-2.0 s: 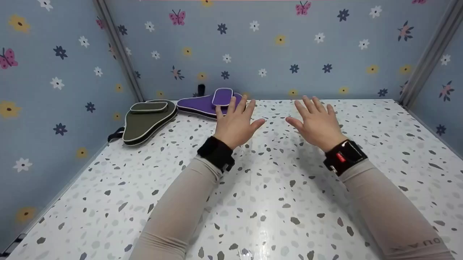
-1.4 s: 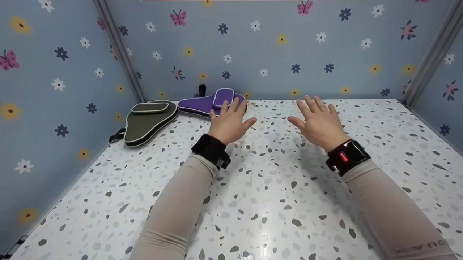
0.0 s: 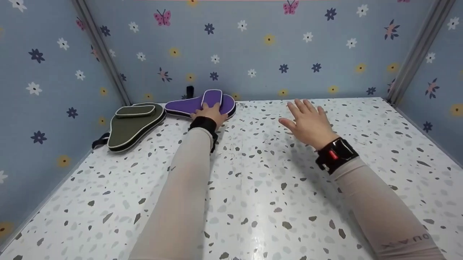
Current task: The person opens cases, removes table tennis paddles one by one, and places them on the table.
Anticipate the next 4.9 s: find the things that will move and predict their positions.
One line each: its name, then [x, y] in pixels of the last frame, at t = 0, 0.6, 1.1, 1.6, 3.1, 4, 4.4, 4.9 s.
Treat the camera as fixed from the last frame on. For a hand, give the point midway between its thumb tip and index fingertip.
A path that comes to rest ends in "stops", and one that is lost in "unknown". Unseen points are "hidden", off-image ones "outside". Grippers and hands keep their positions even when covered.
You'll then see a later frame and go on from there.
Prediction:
purple paddle case: [204, 105] [210, 109] [225, 123] [238, 134] [252, 144] [254, 144] [254, 144] [257, 149]
left hand: [218, 106] [216, 111] [225, 124] [226, 141] [235, 151] [244, 149] [251, 149] [258, 152]

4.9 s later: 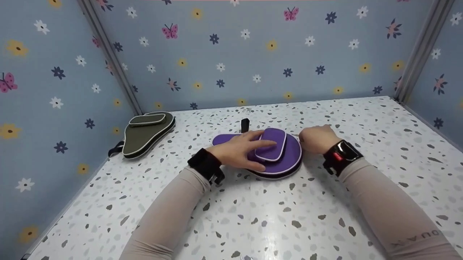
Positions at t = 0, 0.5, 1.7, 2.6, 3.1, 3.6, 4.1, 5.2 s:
purple paddle case: [264, 151] [263, 149] [263, 149] [262, 148] [262, 146] [266, 150] [275, 156] [272, 152]
right hand: [299, 142] [297, 139] [304, 149] [301, 165] [303, 151] [309, 142] [310, 137] [308, 141]

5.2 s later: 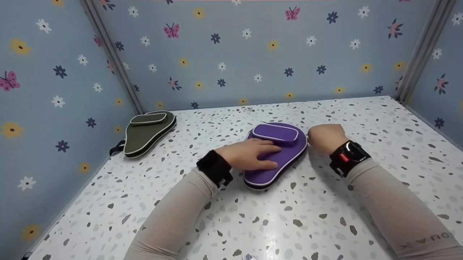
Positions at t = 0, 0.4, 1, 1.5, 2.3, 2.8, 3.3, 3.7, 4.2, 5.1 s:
purple paddle case: [273, 152] [269, 149] [267, 148] [267, 148] [267, 148] [264, 146] [261, 142] stops
right hand: [309, 141] [303, 142] [293, 148] [283, 159] [280, 165] [287, 152] [289, 143] [290, 151] [296, 164] [278, 178]

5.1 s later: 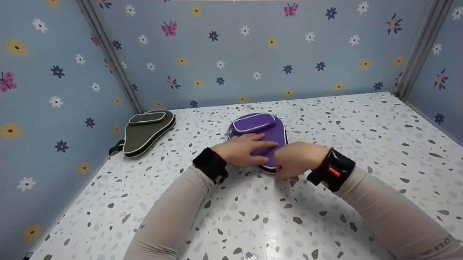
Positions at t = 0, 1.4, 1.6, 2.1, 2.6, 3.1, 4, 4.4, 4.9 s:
left hand: [268, 149] [265, 146] [265, 144] [265, 141] [265, 143] [276, 138] [263, 134] [258, 127] [257, 124]
right hand: [278, 176] [277, 147] [282, 144] [277, 150] [276, 153] [298, 138] [295, 139] [294, 138] [285, 138]

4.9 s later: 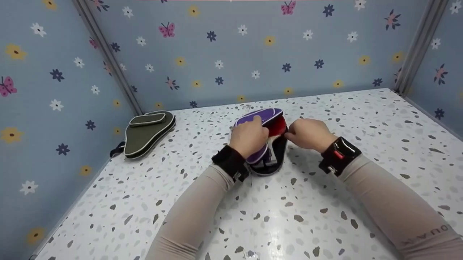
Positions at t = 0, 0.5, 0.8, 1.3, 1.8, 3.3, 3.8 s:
purple paddle case: [263, 140] [262, 139] [261, 140] [259, 140] [250, 141] stops
red table tennis paddle: [276, 131] [276, 131] [276, 131] [271, 130] [265, 131] [273, 124] [301, 107]
left hand: [256, 123] [256, 123] [259, 130] [246, 123] [220, 120] [213, 127] [213, 128]
right hand: [284, 136] [276, 132] [274, 134] [263, 142] [265, 149] [284, 127] [310, 111]

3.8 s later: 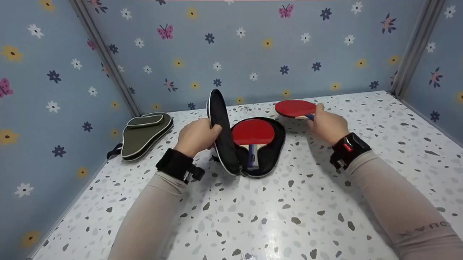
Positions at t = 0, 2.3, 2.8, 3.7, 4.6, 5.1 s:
red table tennis paddle: [298, 110] [355, 113] stops
red table tennis paddle: [252, 136] [252, 136] [252, 136] [254, 135] [255, 134] [259, 130]
right hand: [308, 113] [366, 122] [297, 111] [245, 154] [264, 150] [270, 140]

